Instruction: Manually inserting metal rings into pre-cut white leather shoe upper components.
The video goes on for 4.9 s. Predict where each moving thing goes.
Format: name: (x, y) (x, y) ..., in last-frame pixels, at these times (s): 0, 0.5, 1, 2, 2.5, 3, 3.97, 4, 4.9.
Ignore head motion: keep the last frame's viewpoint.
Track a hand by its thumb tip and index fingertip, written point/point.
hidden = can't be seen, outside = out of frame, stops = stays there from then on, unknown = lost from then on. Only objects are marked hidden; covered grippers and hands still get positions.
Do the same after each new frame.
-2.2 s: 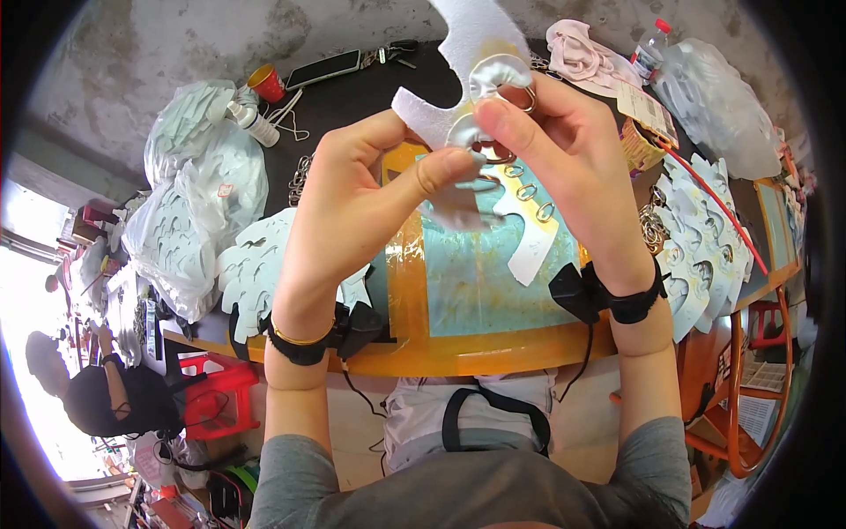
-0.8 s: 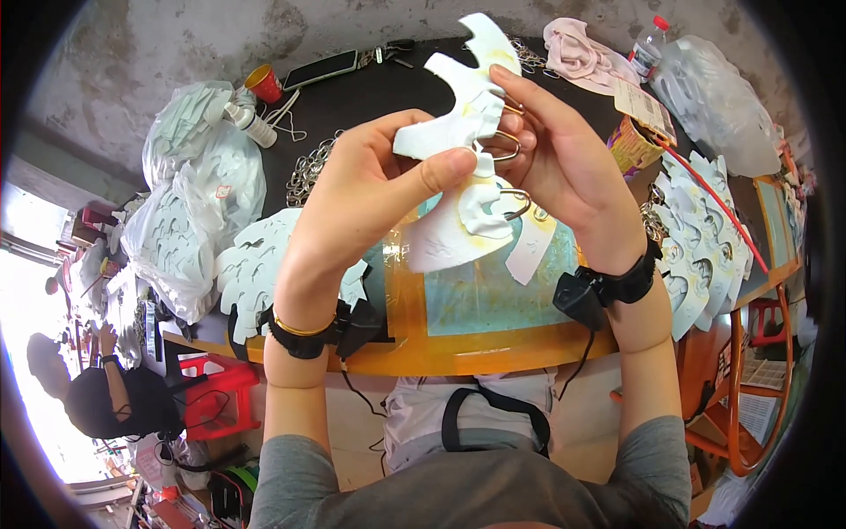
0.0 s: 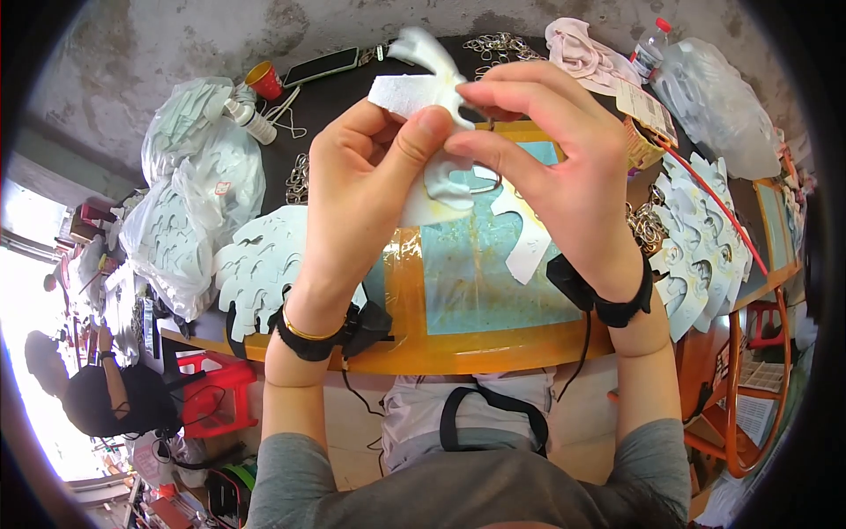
white leather shoe upper piece with metal rings: (436, 119) (430, 123) (427, 124) (427, 138) (431, 122) (423, 112) (418, 119) (420, 122) (435, 147)
left hand: (441, 110)/(444, 120) (437, 113)/(440, 106) (426, 119)/(436, 121) (437, 115)/(442, 121) (449, 127)/(448, 123) (456, 141)/(442, 129) (432, 113)/(444, 120) (431, 113)/(444, 120) (446, 158)/(437, 119)
right hand: (469, 142)/(479, 96) (457, 143)/(455, 96) (469, 146)/(468, 99) (464, 137)/(445, 90) (483, 114)/(483, 65) (488, 124)/(491, 103) (467, 133)/(462, 112) (466, 134)/(462, 112) (481, 140)/(478, 118)

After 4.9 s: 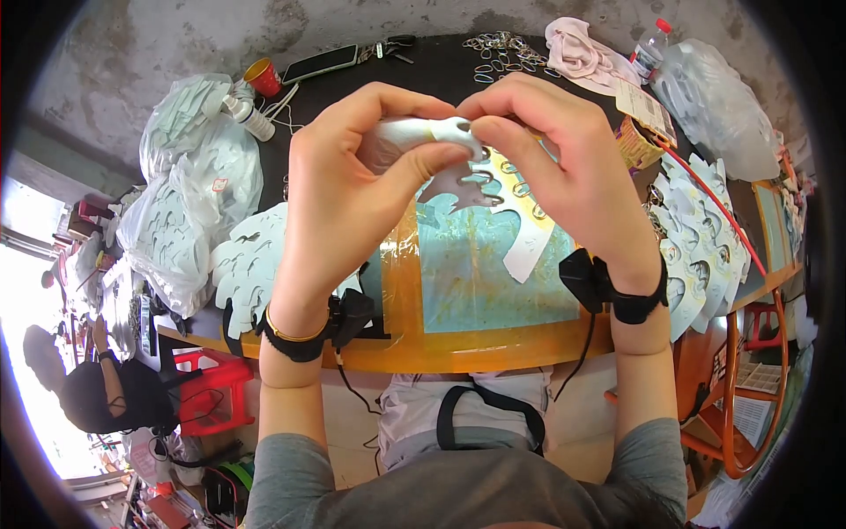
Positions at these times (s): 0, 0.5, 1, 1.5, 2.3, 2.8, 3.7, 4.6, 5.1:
white leather shoe upper piece with metal rings: (436, 143) (439, 137) (422, 119) (431, 94) (416, 95) (411, 108) (357, 90) (421, 119) (396, 111)
left hand: (448, 154)/(439, 115) (412, 142)/(420, 116) (453, 160)/(421, 142) (451, 125)/(433, 104) (421, 114)/(424, 100) (450, 160)/(453, 77) (446, 133)/(416, 89) (452, 128)/(444, 86) (463, 134)/(427, 84)
right hand: (483, 137)/(480, 115) (484, 147)/(474, 113) (480, 142)/(468, 105) (466, 130)/(465, 113) (476, 155)/(484, 103) (494, 144)/(491, 115) (497, 137)/(512, 132) (497, 111)/(478, 115) (482, 130)/(474, 122)

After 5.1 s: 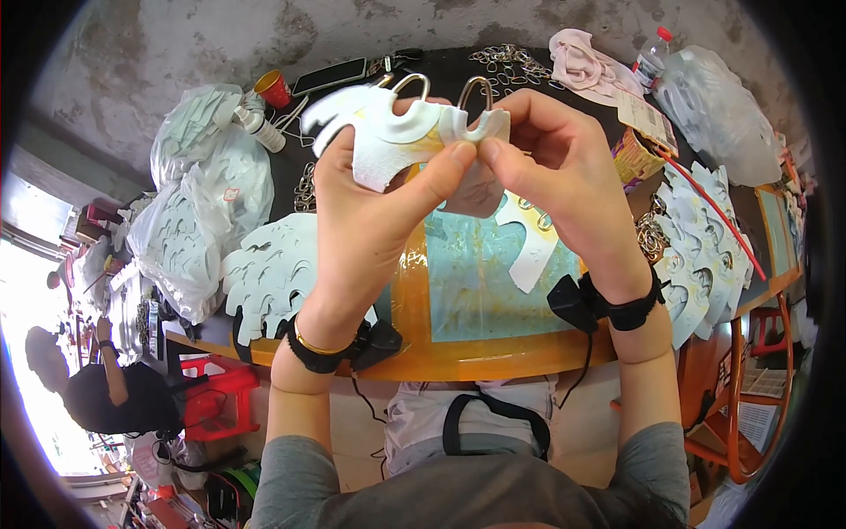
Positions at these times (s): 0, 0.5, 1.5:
white leather shoe upper piece with metal rings: (403, 130) (416, 128) (418, 167)
left hand: (467, 152)/(432, 103) (431, 125)/(438, 109) (442, 188)/(432, 164)
right hand: (484, 147)/(477, 139) (493, 135)/(464, 136) (507, 139)/(505, 123)

